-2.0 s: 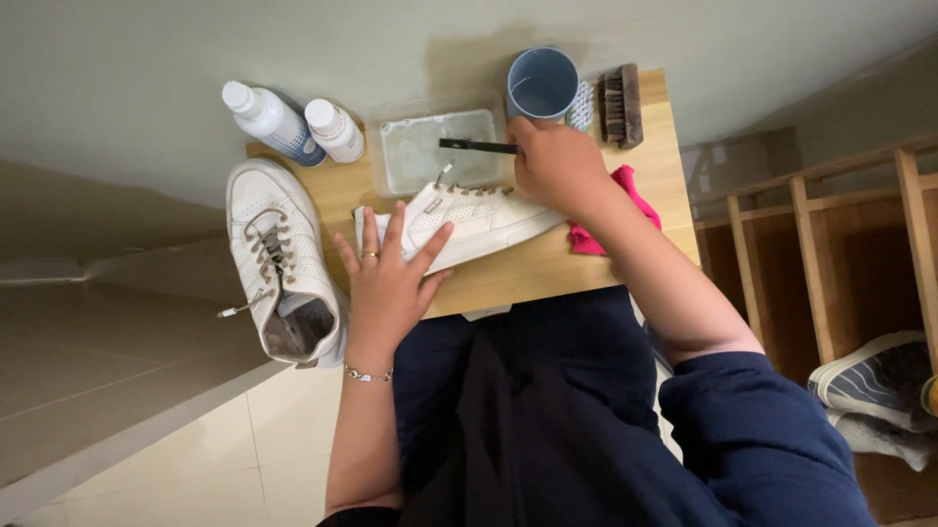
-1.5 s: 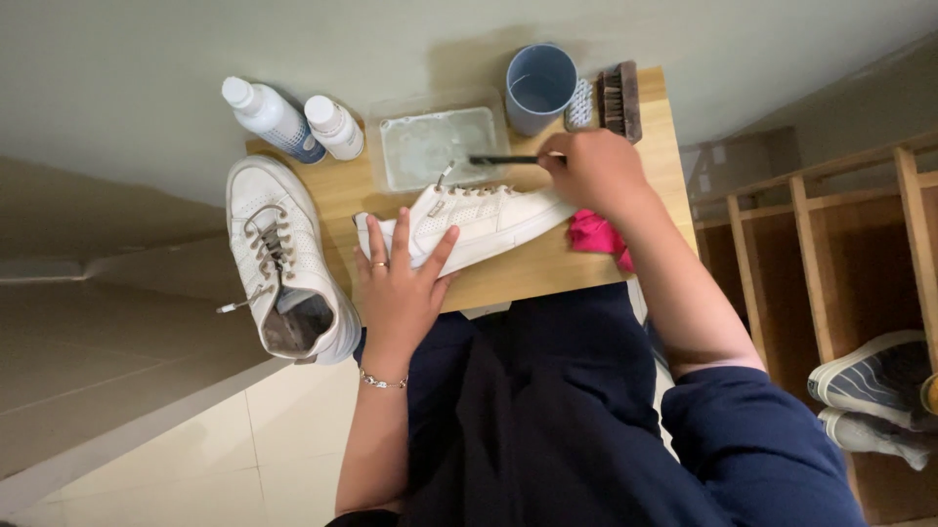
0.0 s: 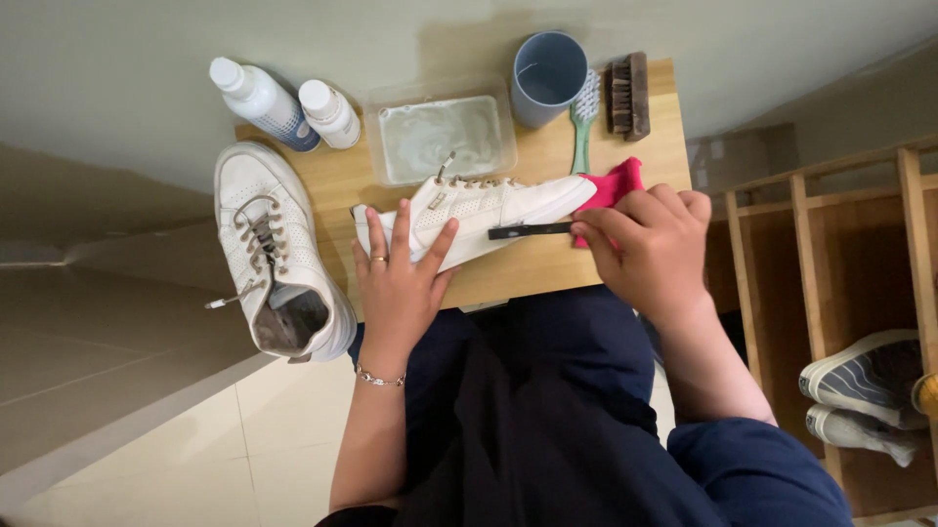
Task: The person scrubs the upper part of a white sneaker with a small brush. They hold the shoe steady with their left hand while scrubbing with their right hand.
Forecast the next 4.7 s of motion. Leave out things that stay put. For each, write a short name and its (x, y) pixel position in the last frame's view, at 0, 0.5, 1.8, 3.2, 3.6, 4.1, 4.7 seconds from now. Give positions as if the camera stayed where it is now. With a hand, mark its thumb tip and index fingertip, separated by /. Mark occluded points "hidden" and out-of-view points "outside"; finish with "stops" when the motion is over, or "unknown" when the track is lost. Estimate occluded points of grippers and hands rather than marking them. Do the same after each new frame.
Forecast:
black toothbrush: (550, 228) (544, 234) (534, 240) (533, 251) (525, 253) (566, 237) (551, 225)
right hand: (577, 219)/(584, 220) (573, 222)/(578, 225) (559, 227)/(568, 227) (559, 235)/(569, 240) (547, 241)/(559, 240) (600, 222)/(607, 223) (584, 213)/(590, 212)

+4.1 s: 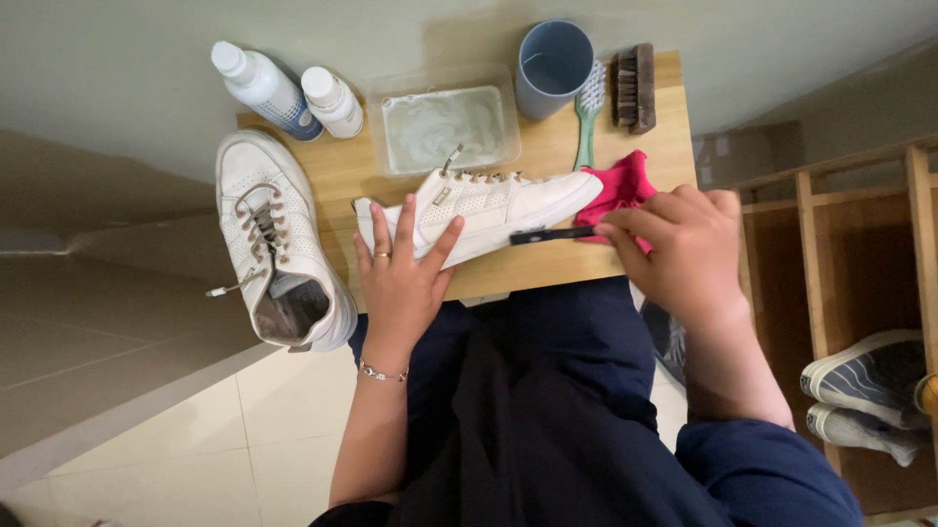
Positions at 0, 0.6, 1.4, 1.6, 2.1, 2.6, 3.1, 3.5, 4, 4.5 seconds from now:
black toothbrush: (572, 233) (557, 221) (562, 231) (528, 249) (542, 249) (547, 244) (542, 237) (536, 244) (544, 242) (557, 231)
right hand: (605, 218)/(612, 219) (589, 209)/(595, 208) (593, 217)/(601, 218) (553, 235)/(562, 238) (568, 235)/(579, 240) (576, 227)/(585, 237) (571, 223)/(581, 228) (564, 234)/(575, 235) (560, 237)/(579, 230) (580, 223)/(592, 223)

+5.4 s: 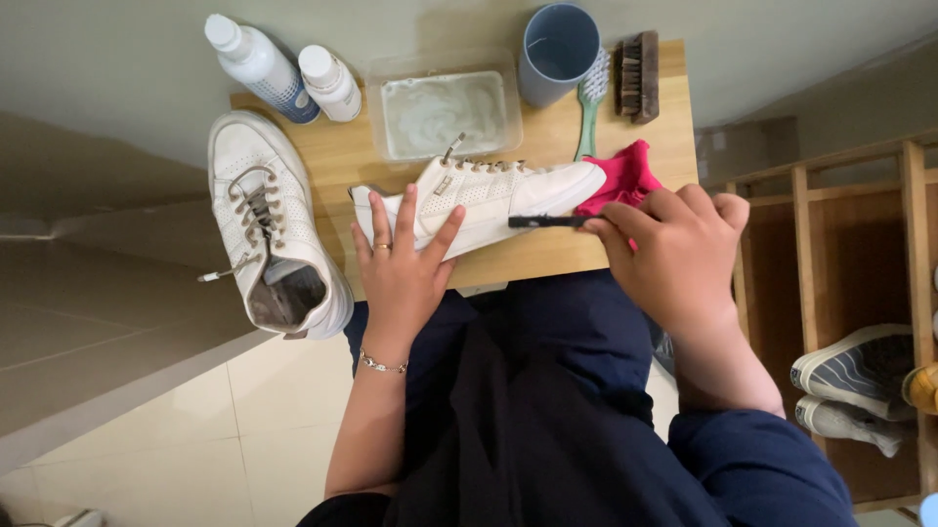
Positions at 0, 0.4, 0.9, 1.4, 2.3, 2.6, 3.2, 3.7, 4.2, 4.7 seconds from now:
black toothbrush: (570, 221) (575, 224) (572, 223) (553, 219) (529, 228) (548, 223) (522, 232) (529, 237) (541, 235) (546, 230)
right hand: (596, 213)/(605, 214) (602, 219)/(613, 217) (597, 219)/(609, 218) (575, 218)/(587, 214) (548, 222)/(564, 219) (565, 214)/(580, 214) (536, 225)/(549, 223) (546, 231)/(560, 225) (558, 227)/(576, 220) (563, 217)/(584, 217)

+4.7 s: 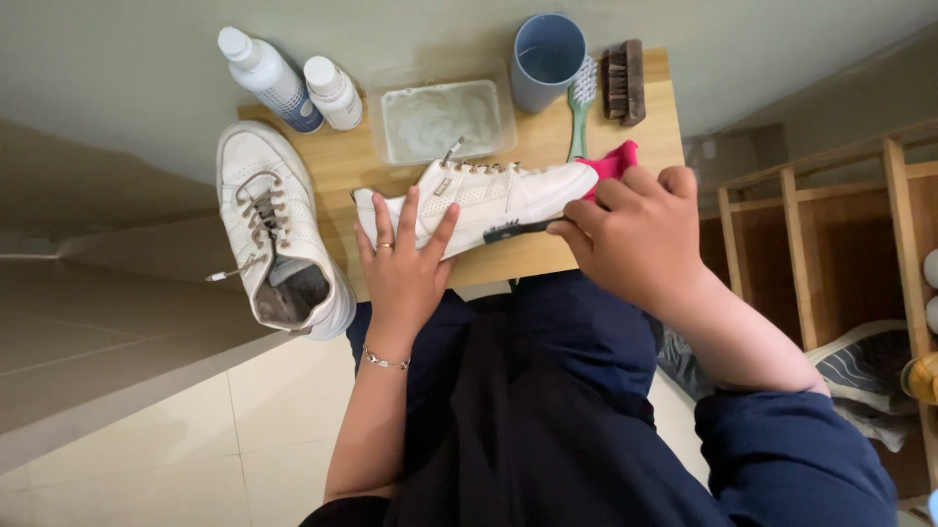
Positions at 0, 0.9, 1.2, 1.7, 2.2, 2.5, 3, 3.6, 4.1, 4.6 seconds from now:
right hand: (559, 213)/(579, 212) (557, 216)/(572, 212) (547, 229)/(565, 220) (555, 217)/(569, 213) (567, 215)/(580, 207) (541, 219)/(555, 215) (545, 229)/(561, 221) (544, 226)/(559, 218) (553, 216)/(570, 211) (545, 213)/(563, 209)

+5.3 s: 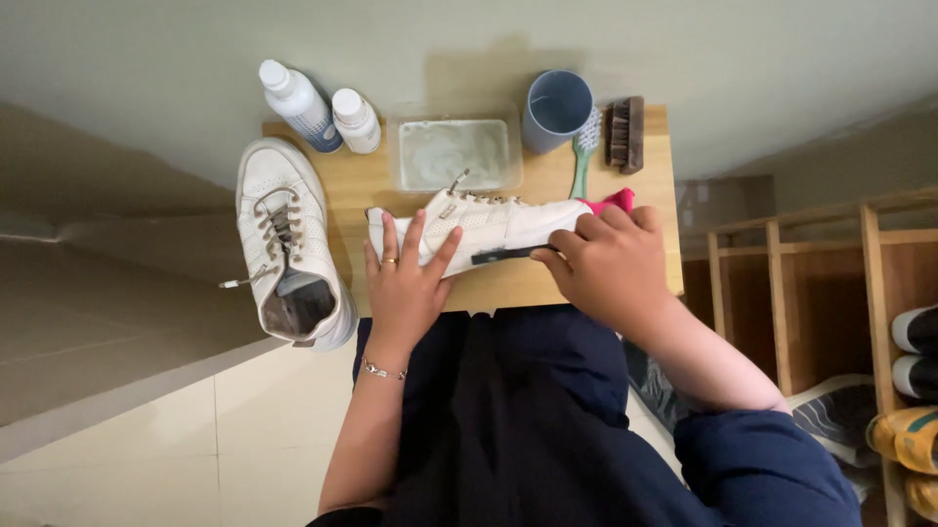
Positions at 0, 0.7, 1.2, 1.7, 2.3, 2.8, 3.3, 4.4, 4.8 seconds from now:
black toothbrush: (529, 252) (525, 251) (526, 239) (521, 235) (504, 242) (511, 247) (514, 248) stops
right hand: (543, 248)/(557, 241) (539, 248)/(553, 240) (541, 236)/(555, 231) (533, 232)/(549, 227) (516, 238)/(532, 231) (524, 244)/(539, 236) (528, 245)/(545, 240) stops

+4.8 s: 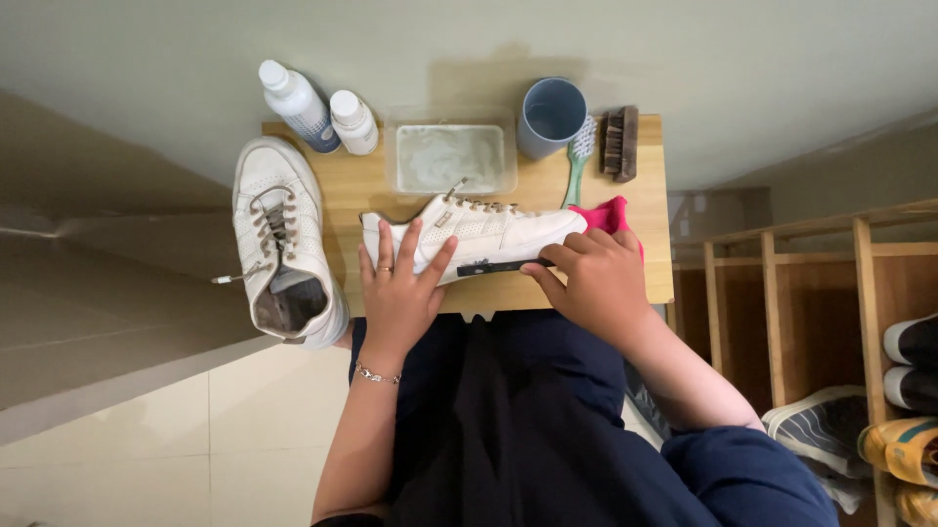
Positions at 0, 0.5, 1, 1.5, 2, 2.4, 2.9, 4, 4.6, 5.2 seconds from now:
black toothbrush: (514, 265) (516, 267) (517, 267) (519, 266) (534, 262) (531, 262) (532, 254) (521, 265) (534, 255) (534, 262)
right hand: (530, 264)/(544, 257) (531, 266)/(547, 257) (531, 266)/(546, 257) (534, 267)/(549, 258) (546, 257)/(566, 253) (543, 258)/(561, 254) (546, 253)/(567, 245) (533, 262)/(549, 256) (549, 255)/(565, 248) (551, 262)/(564, 253)

